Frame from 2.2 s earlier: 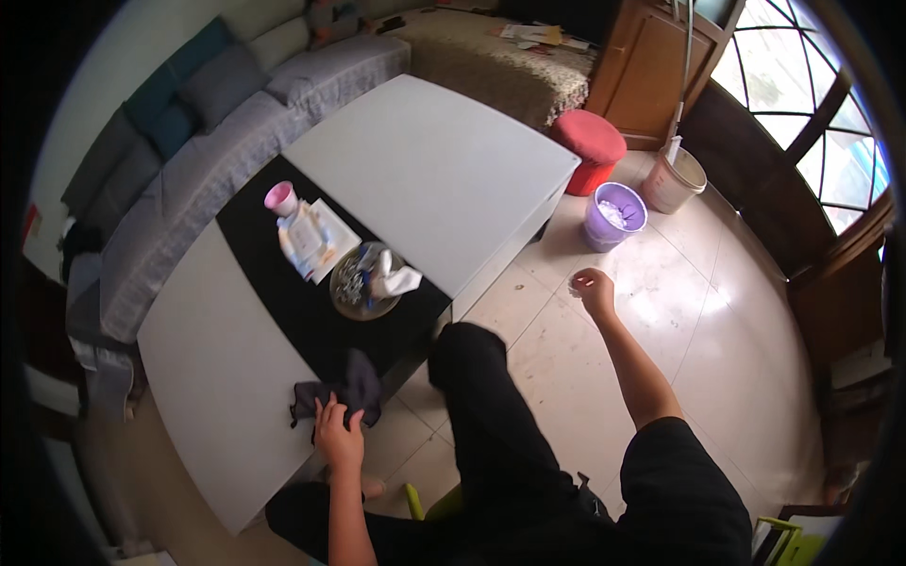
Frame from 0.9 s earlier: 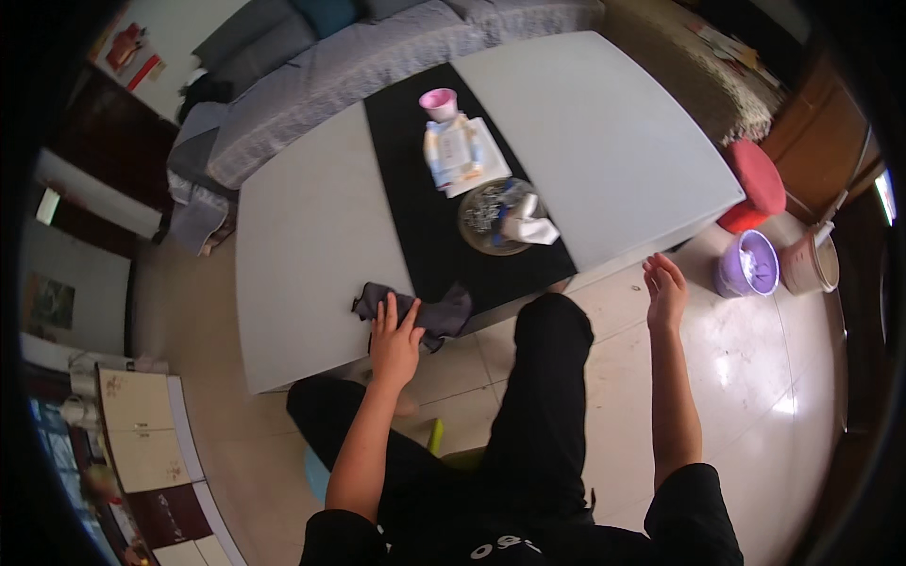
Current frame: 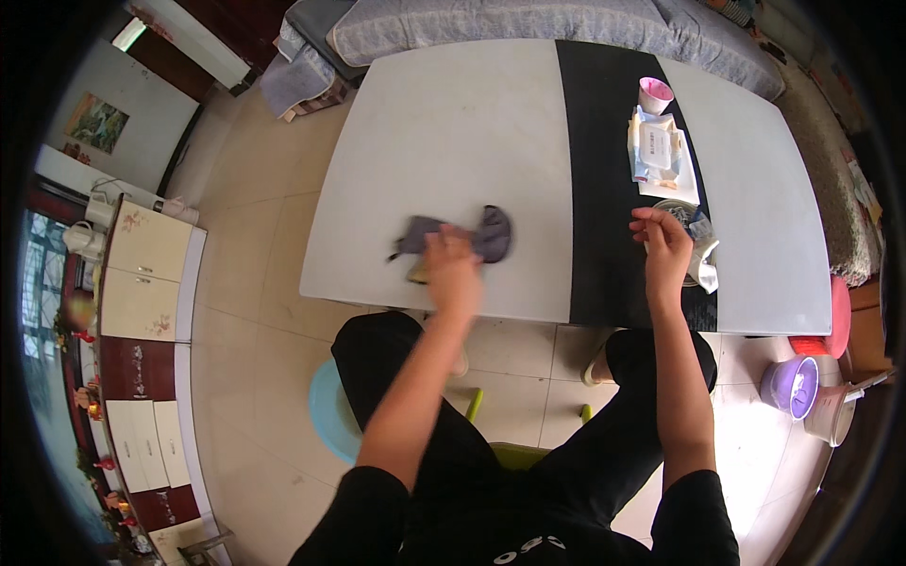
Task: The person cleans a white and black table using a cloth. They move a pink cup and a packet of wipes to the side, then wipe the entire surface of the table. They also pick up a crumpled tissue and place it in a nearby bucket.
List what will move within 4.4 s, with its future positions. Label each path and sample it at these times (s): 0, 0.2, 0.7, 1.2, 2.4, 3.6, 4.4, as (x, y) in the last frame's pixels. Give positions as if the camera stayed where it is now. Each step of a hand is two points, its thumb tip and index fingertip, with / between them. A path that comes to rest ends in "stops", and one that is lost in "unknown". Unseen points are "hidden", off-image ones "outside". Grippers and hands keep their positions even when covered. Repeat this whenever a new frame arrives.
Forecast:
dark gray and yellow cloth: (453, 241) (556, 284) (485, 285) (342, 287) (484, 292) (359, 276) (345, 281)
left hand: (483, 261)/(472, 232) (558, 312)/(563, 279) (496, 306)/(494, 286) (339, 302)/(351, 274) (477, 320)/(472, 282) (359, 286)/(349, 292) (356, 289)/(344, 293)
right hand: (651, 217)/(638, 212) (645, 209)/(631, 202) (659, 215)/(649, 206) (672, 219)/(662, 211) (669, 217)/(662, 209) (690, 216)/(683, 207) (677, 214)/(668, 204)

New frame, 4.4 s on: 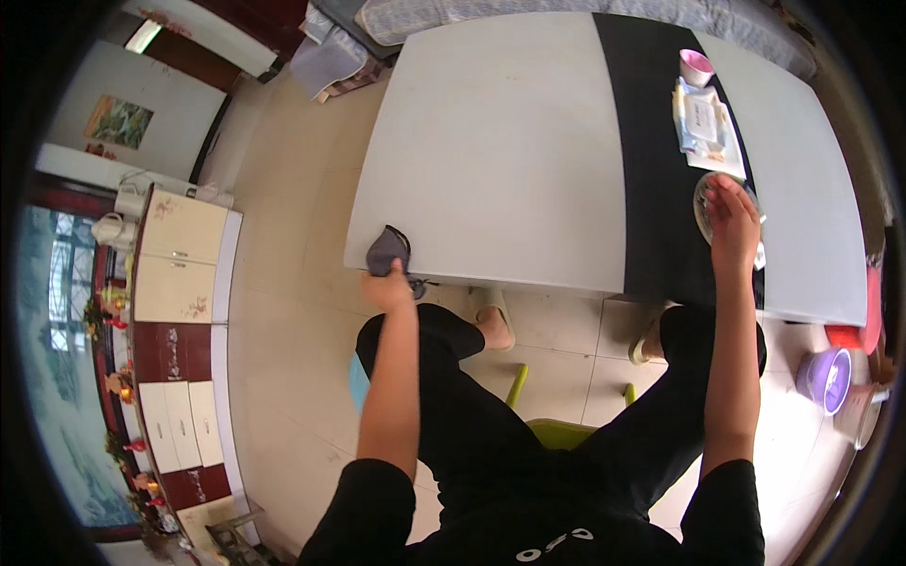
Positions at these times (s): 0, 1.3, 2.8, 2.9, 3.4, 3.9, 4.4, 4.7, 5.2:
dark gray and yellow cloth: (389, 255) (497, 185) (595, 192) (590, 197) (617, 167) (605, 161) (611, 111) (617, 187) (617, 147)
left hand: (401, 262)/(389, 267) (513, 220)/(514, 190) (452, 269)/(458, 254) (431, 257)/(437, 245) (479, 176)/(486, 173) (485, 159)/(494, 153) (484, 155)/(493, 151) (479, 159)/(488, 154) (467, 161)/(474, 155)
right hand: (725, 187)/(716, 176) (745, 198)/(739, 185) (577, 192)/(595, 167) (576, 202)/(586, 180) (603, 147)/(621, 127) (597, 172)/(596, 139) (609, 107)/(615, 97) (618, 175)/(613, 151) (618, 127)/(621, 120)

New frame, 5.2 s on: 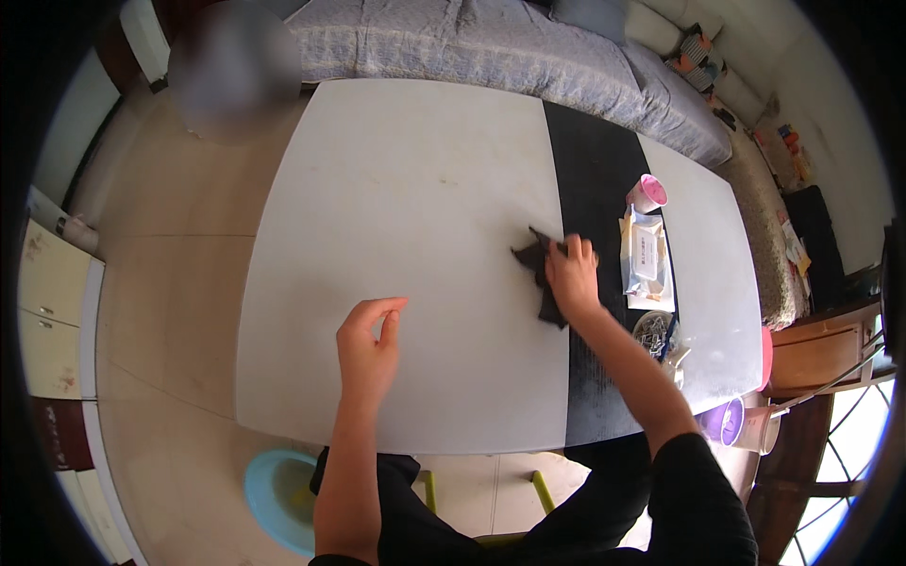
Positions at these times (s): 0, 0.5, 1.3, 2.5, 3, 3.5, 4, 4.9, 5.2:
dark gray and yellow cloth: (548, 272) (543, 294) (568, 200) (541, 181) (499, 144) (362, 145) (499, 191) (325, 336) (279, 476)
left hand: (395, 308)/(404, 299) (388, 315)/(391, 304) (392, 315)/(395, 303) (360, 315)/(365, 306) (348, 321)/(353, 310) (312, 325)/(318, 317) (286, 324)/(292, 314) (252, 540)/(249, 529) (239, 554)/(235, 542)
right hand: (553, 250)/(556, 241) (545, 278)/(543, 258) (566, 194)/(570, 189) (543, 167)/(542, 157) (495, 135)/(505, 122) (360, 151)/(337, 142) (511, 190)/(485, 173) (333, 348)/(303, 331) (266, 464)/(244, 453)

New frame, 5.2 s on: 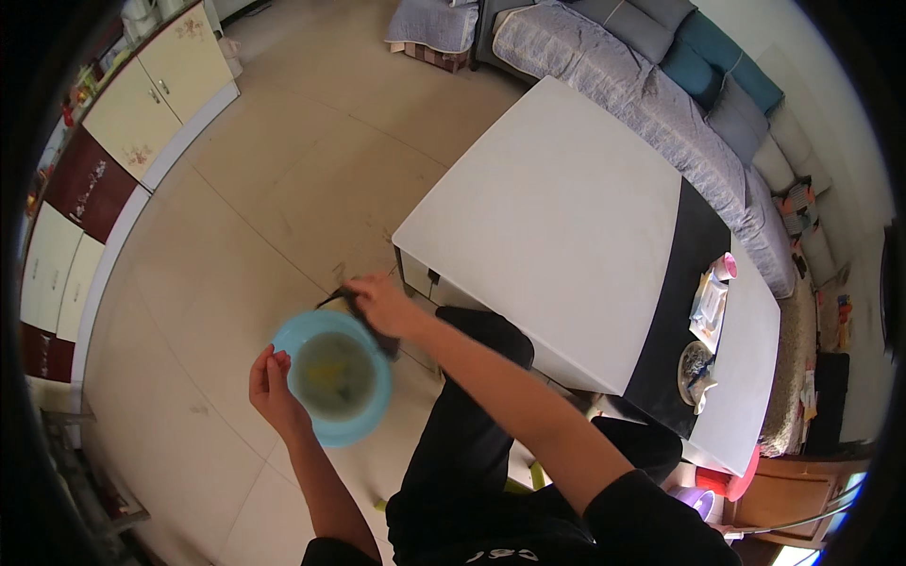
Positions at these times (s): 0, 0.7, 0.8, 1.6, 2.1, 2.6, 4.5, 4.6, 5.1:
dark gray and yellow cloth: (368, 316) (590, 250) (557, 249) (522, 352) (537, 293) (607, 307) (641, 394) (651, 402) (547, 335)
left hand: (266, 361)/(269, 348) (280, 360)/(284, 349) (284, 357)/(288, 347) (339, 354)/(345, 346) (378, 356)/(385, 347) (439, 362)/(445, 354) (519, 368)/(526, 361) (510, 369)/(517, 362) (502, 385)/(512, 378)
right hand: (365, 297)/(350, 277) (574, 255)/(571, 234) (549, 268)/(542, 246) (552, 364)/(536, 341) (527, 326)/(526, 301) (584, 325)/(595, 311) (628, 412)/(628, 394) (644, 420)/(646, 401) (549, 358)/(544, 336)

